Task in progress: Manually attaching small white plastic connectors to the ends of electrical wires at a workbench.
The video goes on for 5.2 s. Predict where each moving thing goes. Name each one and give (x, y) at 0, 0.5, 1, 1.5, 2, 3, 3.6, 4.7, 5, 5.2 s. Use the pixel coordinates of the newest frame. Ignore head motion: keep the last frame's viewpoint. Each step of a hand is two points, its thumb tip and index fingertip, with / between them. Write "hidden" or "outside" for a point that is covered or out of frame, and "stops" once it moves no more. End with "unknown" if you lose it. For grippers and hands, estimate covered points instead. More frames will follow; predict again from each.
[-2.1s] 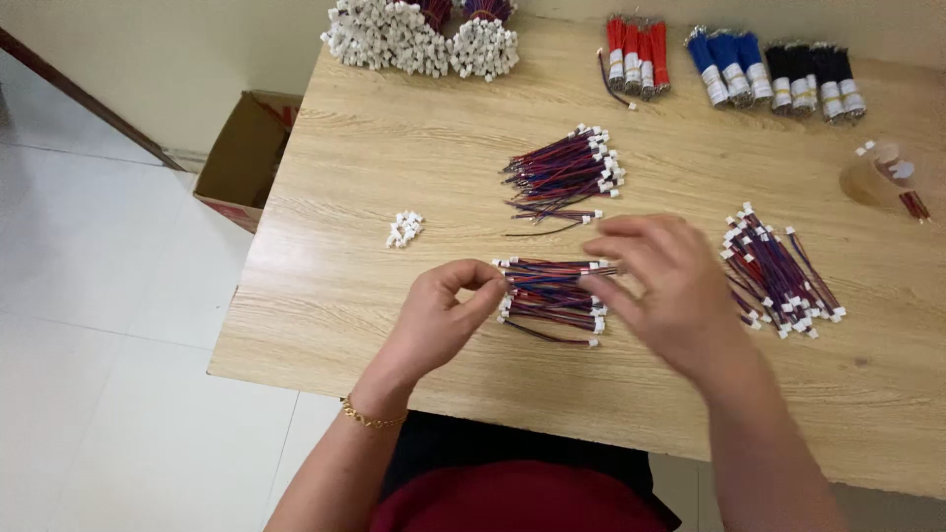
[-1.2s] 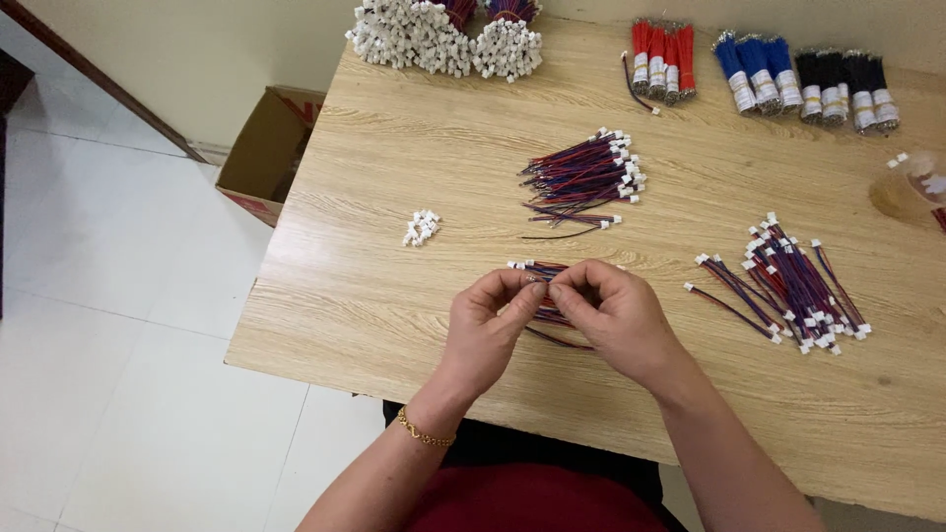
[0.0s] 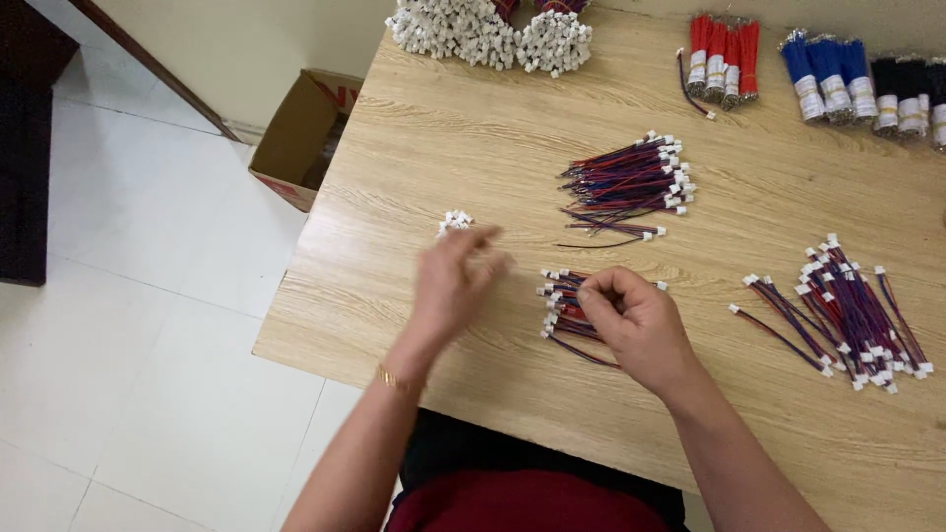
red, blue and black wire lead: (594, 293) (595, 283) (598, 293) (606, 310) (604, 322) stops
small white plastic connector: hidden hidden (492, 244) (543, 271) (572, 304) (569, 307) (570, 307) stops
left hand: (504, 260)/(499, 228) (479, 227)/(477, 224) (489, 252)/(492, 238) (541, 271)/(540, 257) (563, 301)/(572, 292) (556, 304)/(568, 294) (561, 304)/(567, 297) (563, 304)/(570, 296) (568, 306)/(575, 299) (568, 307)/(575, 301)
right hand: (582, 297)/(579, 296) (586, 286)/(582, 285) (588, 298)/(588, 297) (591, 315)/(592, 315) (595, 330)/(598, 332) (590, 328)/(598, 332) (593, 324)/(600, 326) (596, 321)/(601, 323) stops

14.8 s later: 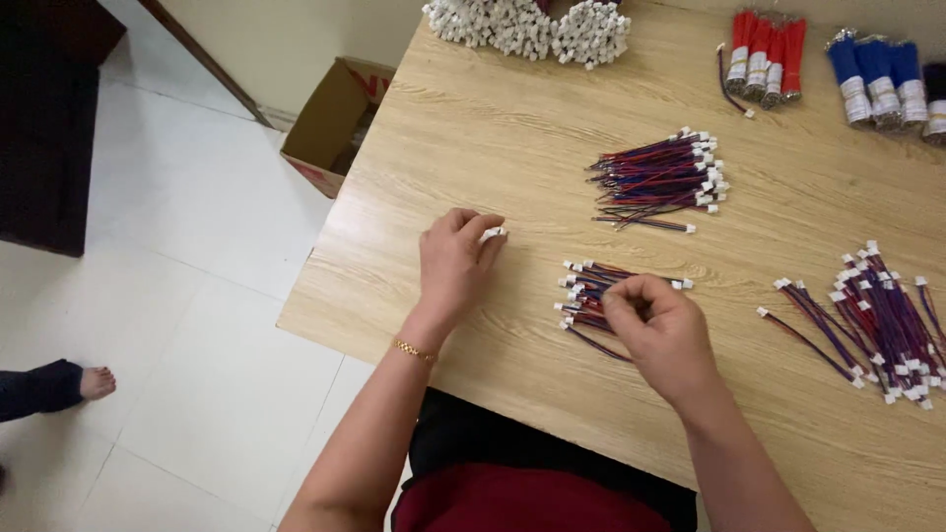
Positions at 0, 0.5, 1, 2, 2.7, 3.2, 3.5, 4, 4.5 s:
red, blue and black wire lead: (615, 299) (615, 291) (604, 310) (598, 308) (582, 308) (592, 305) (594, 303) (598, 299) (595, 288)
left hand: (503, 235)/(502, 220) (523, 231)/(520, 226) (564, 282)/(574, 278) (577, 291)/(587, 287) (560, 277)/(571, 280) (566, 281)/(577, 284) (570, 278)/(580, 280) (574, 275)/(583, 278) (580, 271)/(587, 271)
right hand: (607, 300)/(608, 298) (606, 296)/(605, 292) (597, 315)/(601, 313) (595, 310)/(597, 312) (585, 315)/(583, 310) (598, 306)/(601, 311) (600, 299)/(602, 307) (607, 293)/(610, 305) (599, 287)/(602, 290)

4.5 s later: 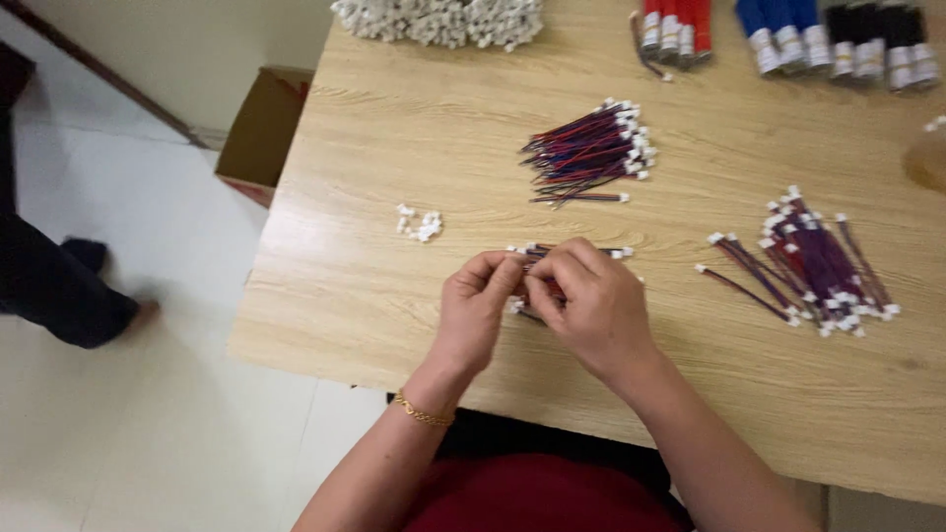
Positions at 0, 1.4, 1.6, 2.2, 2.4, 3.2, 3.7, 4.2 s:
red, blue and black wire lead: (587, 197) (577, 272) (573, 283) (573, 286) (574, 289) (556, 274) stops
left hand: (518, 260)/(526, 259) (562, 279)/(573, 264) (567, 287)/(573, 273) (570, 297)/(584, 273) (566, 299)/(581, 284) (549, 282)/(553, 285) (547, 271)/(548, 269) (542, 271)/(544, 268)
right hand: (536, 274)/(539, 276) (592, 276)/(586, 270) (579, 288)/(580, 283) (581, 292)/(581, 286) (586, 292)/(584, 286) (558, 281)/(555, 272) (561, 282)/(556, 278) (560, 284)/(558, 281)

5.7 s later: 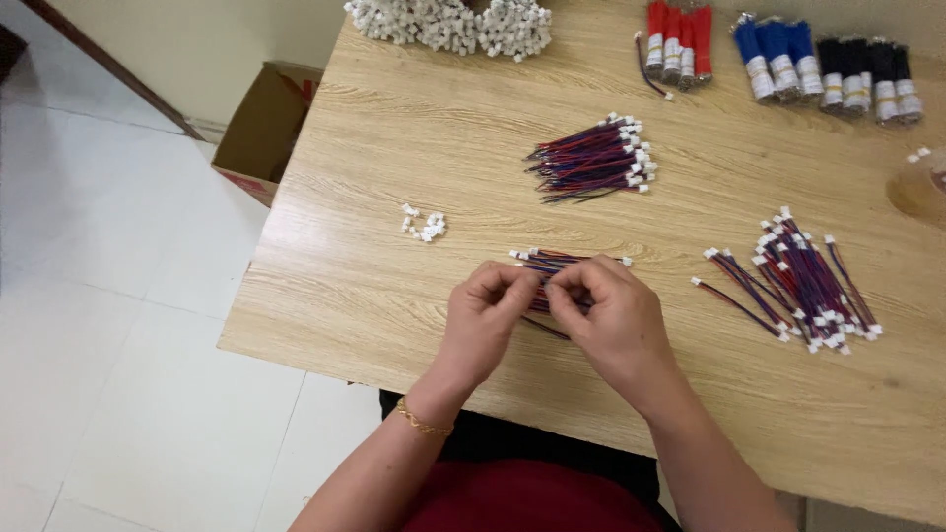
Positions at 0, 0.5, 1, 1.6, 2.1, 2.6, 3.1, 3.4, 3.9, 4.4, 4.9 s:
red, blue and black wire lead: (551, 284) (561, 286) (559, 290) (559, 292) (565, 296) (561, 296) (554, 298) (551, 298) (545, 307) (558, 297) (551, 291)
small white plastic connector: hidden hidden (416, 212) (486, 255) (533, 283) (534, 289) (540, 295) (537, 292) (532, 288) (535, 286) hidden
left hand: (535, 275)/(537, 275) (459, 248)/(457, 232) (412, 214)/(416, 207) (480, 258)/(485, 239) (529, 284)/(537, 271) (529, 291)/(534, 279) (535, 296)/(537, 283) (536, 296)/(539, 286) (526, 285)/(534, 276) (528, 286)/(536, 276) (536, 288)/(537, 278)
right hand: (553, 289)/(556, 286) (552, 295)/(554, 292) (554, 295)/(553, 294) (550, 299)/(553, 299) (558, 304)/(562, 304) (555, 303)/(560, 303) (549, 303)/(555, 305) (548, 300)/(550, 301) (547, 308)/(545, 305) (559, 293)/(567, 300) (550, 288)/(557, 292)

